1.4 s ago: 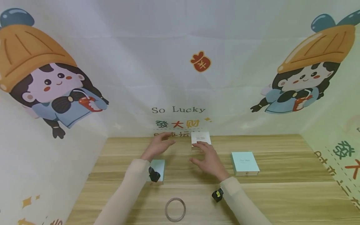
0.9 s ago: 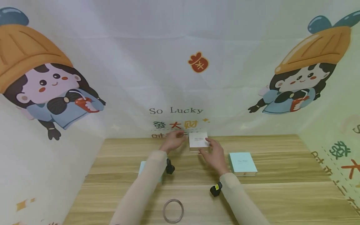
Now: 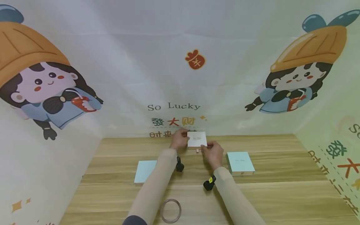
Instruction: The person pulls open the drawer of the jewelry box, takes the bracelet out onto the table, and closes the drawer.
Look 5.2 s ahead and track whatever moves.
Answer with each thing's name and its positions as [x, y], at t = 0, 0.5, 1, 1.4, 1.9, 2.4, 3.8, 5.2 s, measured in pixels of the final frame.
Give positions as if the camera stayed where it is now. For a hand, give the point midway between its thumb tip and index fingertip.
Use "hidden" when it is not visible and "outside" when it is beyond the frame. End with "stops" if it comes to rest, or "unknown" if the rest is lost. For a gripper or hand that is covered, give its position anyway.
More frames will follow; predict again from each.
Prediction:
white drawer jewelry box: [197, 141] [197, 141] [195, 142] [193, 144] [191, 147] [188, 151] [183, 160] [184, 160]
left hand: [184, 132] [184, 133] [182, 136] [181, 140] [178, 147] [177, 151] [175, 158] [181, 158]
right hand: [198, 143] [198, 143] [198, 143] [198, 143] [196, 143] [193, 144] [186, 148] [189, 157]

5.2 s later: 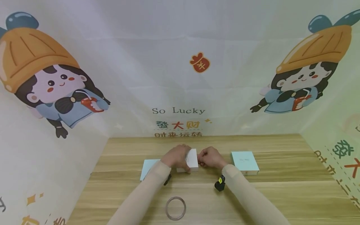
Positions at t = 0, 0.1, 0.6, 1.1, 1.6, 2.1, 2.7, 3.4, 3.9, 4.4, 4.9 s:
right hand: [194, 156] [194, 156] [194, 157] [197, 157] [200, 156] [203, 156] [206, 155] [209, 156] stops

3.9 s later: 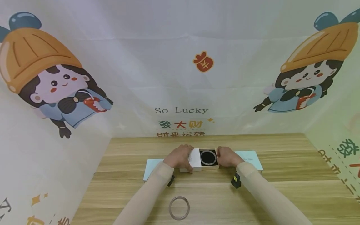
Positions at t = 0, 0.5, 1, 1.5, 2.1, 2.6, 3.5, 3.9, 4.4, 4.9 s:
pale translucent bangle bracelet: [209, 157] [209, 157] [209, 157] [209, 157] [210, 158] [209, 157] [209, 157] [208, 156] [209, 159] [207, 179]
right hand: [213, 155] [213, 155] [213, 153] [208, 148] [200, 153] [197, 154] [196, 155] [195, 154] [197, 156] [196, 173]

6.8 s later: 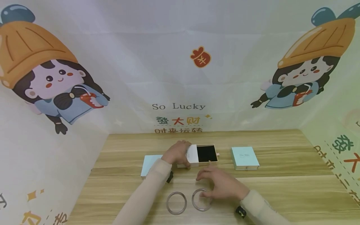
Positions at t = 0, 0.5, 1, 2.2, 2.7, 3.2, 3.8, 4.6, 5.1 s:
right hand: [193, 182] [197, 159] [201, 143] [211, 152] [210, 152] [208, 152] [206, 151] [204, 152] [201, 152]

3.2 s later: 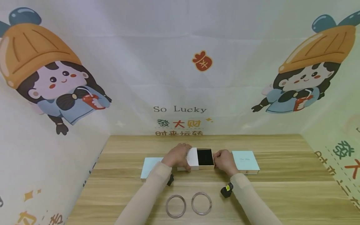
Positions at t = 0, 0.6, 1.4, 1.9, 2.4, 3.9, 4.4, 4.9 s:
left hand: [186, 155] [186, 156] [187, 155] [186, 155] [186, 156] [184, 148] [180, 154] [178, 156]
right hand: [209, 155] [207, 155] [204, 155] [202, 155] [197, 155] [193, 149] [190, 149] [189, 152]

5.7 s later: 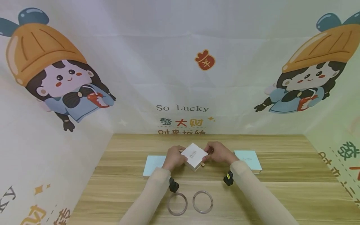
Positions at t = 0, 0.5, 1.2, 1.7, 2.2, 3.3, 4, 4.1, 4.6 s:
left hand: [181, 151] [180, 147] [181, 147] [181, 147] [188, 144] [225, 145] [231, 150] stops
right hand: [198, 153] [199, 158] [197, 160] [198, 158] [209, 155] [246, 157] [246, 162] stops

